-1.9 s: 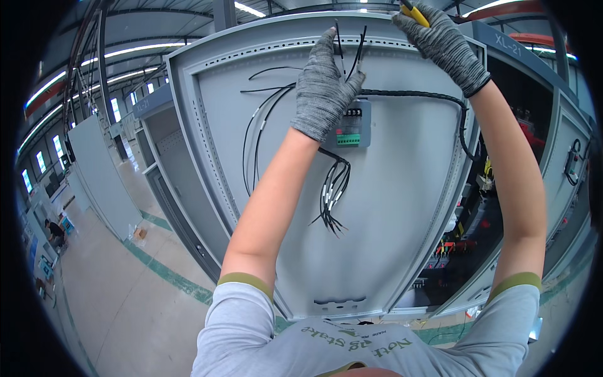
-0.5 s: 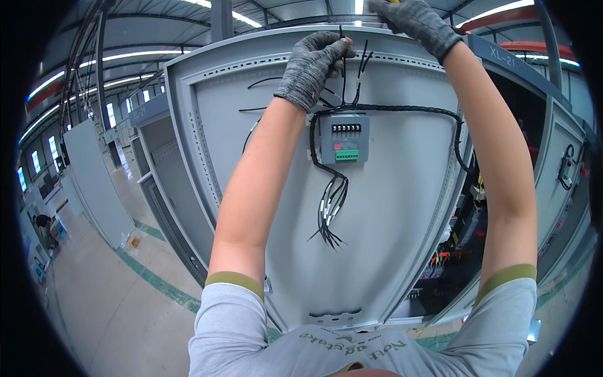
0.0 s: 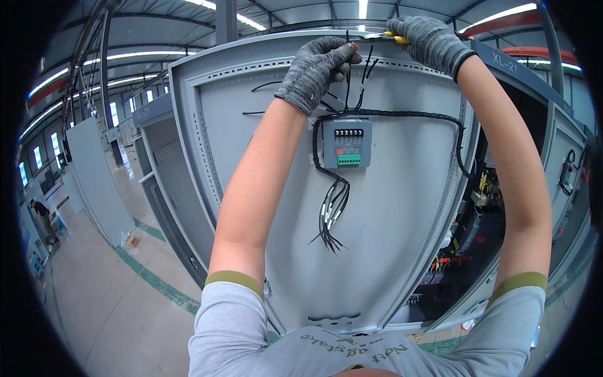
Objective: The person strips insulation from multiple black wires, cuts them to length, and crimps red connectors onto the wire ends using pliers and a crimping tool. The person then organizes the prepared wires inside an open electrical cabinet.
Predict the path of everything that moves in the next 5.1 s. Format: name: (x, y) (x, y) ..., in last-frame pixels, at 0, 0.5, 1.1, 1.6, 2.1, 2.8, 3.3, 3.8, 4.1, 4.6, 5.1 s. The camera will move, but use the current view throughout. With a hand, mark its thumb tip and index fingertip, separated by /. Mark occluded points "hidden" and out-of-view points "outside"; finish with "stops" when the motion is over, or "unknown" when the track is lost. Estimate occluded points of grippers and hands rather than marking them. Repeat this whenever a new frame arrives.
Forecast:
yellow-handled cutting pliers: (386, 37) (386, 36) (380, 34) (407, 65) (443, 117) (400, 102) (387, 88) (385, 61) (384, 52) (393, 41) (385, 42)
bunch of black wires with white labels: (349, 80) (349, 81) (347, 82) (341, 90) (326, 105) (337, 102) (348, 106) (354, 86) (356, 83) (355, 90) (351, 89)
left hand: (351, 46)/(354, 48) (352, 46)/(354, 49) (349, 47)/(354, 48) (338, 55)/(336, 42) (311, 117)/(312, 107) (319, 94)/(319, 93) (340, 107)/(328, 95) (353, 83)/(343, 69) (353, 55)/(356, 53) (356, 50)/(365, 48) (356, 50)/(364, 48)
right hand: (406, 41)/(393, 27) (403, 41)/(397, 30) (403, 40)/(401, 33) (409, 26)/(408, 24) (413, 126)/(402, 127) (374, 119)/(370, 114) (358, 110)/(374, 93) (356, 82)/(365, 80) (364, 83)/(372, 78) (416, 50)/(413, 34) (411, 49)/(404, 31)

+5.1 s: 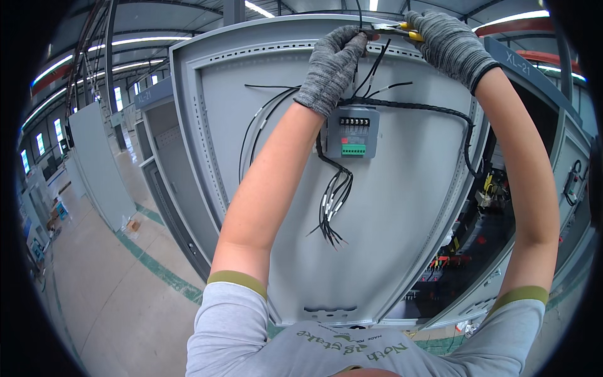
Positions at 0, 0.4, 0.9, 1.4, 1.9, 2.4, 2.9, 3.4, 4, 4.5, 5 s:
yellow-handled cutting pliers: (397, 30) (394, 28) (416, 16) (435, 8) (241, 115) (290, 69) (323, 39) (333, 30) (347, 18) (358, 7) (386, 15)
bunch of black wires with white labels: (360, 75) (358, 76) (334, 93) (297, 89) (251, 124) (250, 93) (335, 77) (345, 74) (351, 75) stops
left hand: (367, 36)/(375, 34) (363, 34)/(372, 34) (326, 95)/(317, 76) (270, 129)/(250, 116) (250, 134)/(249, 129) (230, 117)/(230, 109) (314, 55)/(320, 53) (332, 48)/(325, 36) (352, 47)/(349, 42) (351, 40)/(348, 37) (347, 39)/(345, 34)
right hand: (424, 40)/(417, 20) (424, 41)/(425, 35) (409, 25)/(412, 21) (410, 7)/(412, 8) (264, 117)/(248, 104) (308, 79)/(304, 73) (325, 50)/(331, 42) (324, 37)/(327, 27) (345, 32)/(343, 25) (352, 20)/(358, 16) (415, 25)/(412, 20)

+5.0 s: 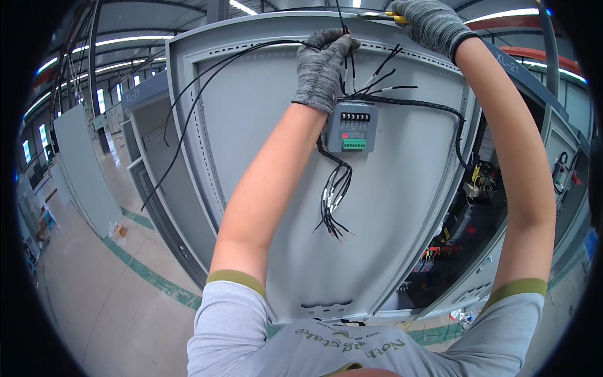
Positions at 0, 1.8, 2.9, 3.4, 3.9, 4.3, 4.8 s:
left hand: (350, 38)/(348, 33) (357, 34)/(355, 31) (357, 34)/(354, 31) (358, 33)/(349, 22) (357, 28)/(349, 16) (355, 30)/(344, 17) (352, 30)/(342, 16)
right hand: (415, 29)/(412, 23) (410, 33)/(413, 31) (407, 30)/(412, 29) (410, 28)/(415, 28) (410, 27)/(415, 29) (402, 28)/(407, 28) (397, 30)/(401, 32)

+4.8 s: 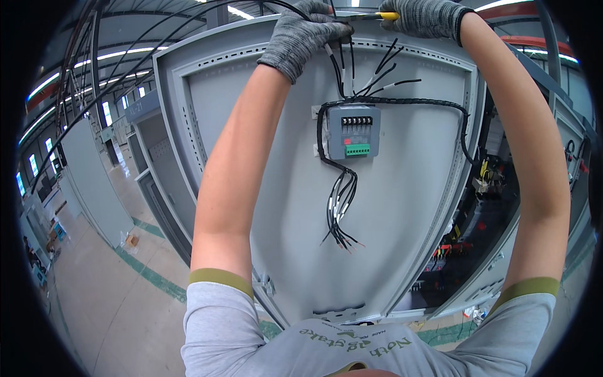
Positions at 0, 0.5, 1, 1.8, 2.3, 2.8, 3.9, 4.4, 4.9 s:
yellow-handled cutting pliers: (374, 16) (404, 19) (346, 12) (347, 8) (352, 6) (347, 4) outside outside (388, 23)
left hand: (347, 28)/(336, 14) (343, 28)/(334, 12) (346, 23)/(345, 8) (334, 8)/(336, 2) (337, 12)/(340, 6) (340, 27)/(328, 16) (354, 33)/(330, 16) (354, 31)/(352, 10) (354, 32)/(353, 9)
right hand: (395, 25)/(400, 27) (378, 9)/(381, 13) (338, 46)/(343, 32) (338, 35)/(340, 24) (338, 29)/(345, 17) (334, 25)/(342, 17) (333, 10)/(342, 12) (385, 10)/(392, 8) (405, 32)/(408, 24)

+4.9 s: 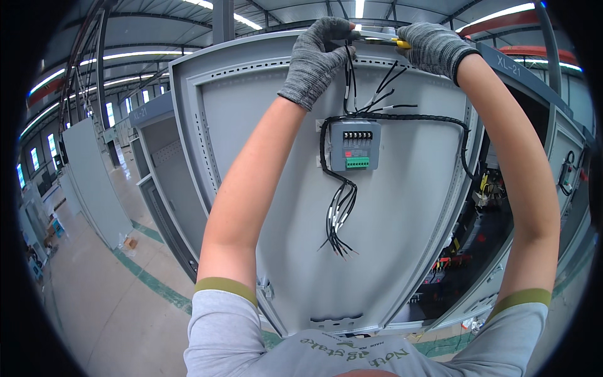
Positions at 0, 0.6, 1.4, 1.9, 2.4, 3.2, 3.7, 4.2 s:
yellow-handled cutting pliers: (388, 41) (385, 40) (392, 40) (397, 50) (434, 55) (388, 318) (383, 332) outside
bunch of black wires with white labels: (350, 80) (350, 80) (352, 85) (350, 83) (341, 90) stops
left hand: (356, 50)/(354, 27) (356, 51)/(353, 28) (355, 49)/(353, 27) (352, 51)/(348, 29) (294, 60)/(284, 33) (289, 281)/(292, 276) (341, 303)/(343, 299) (341, 368)/(342, 364)
right hand: (404, 49)/(407, 41) (394, 49)/(400, 42) (405, 55)/(400, 53) (410, 59)/(408, 50) (425, 61)/(435, 49) (375, 318)/(378, 320) (373, 338)/(376, 333) outside

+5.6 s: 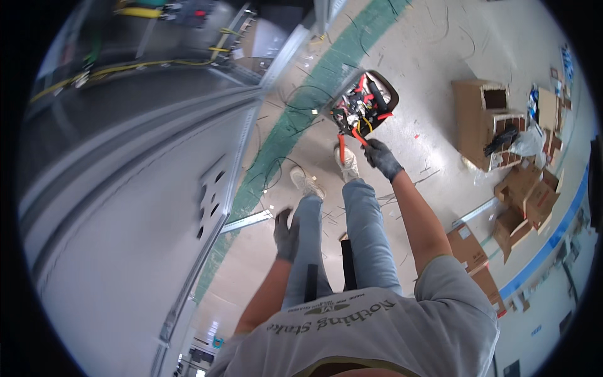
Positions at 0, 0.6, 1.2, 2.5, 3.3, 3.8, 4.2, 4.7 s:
orange-handled wire stripper: (350, 135) outside hidden hidden hidden hidden hidden hidden
left hand: (299, 219)/(290, 209) outside unknown
right hand: (366, 147)/(363, 148) outside/(191, 371) unknown

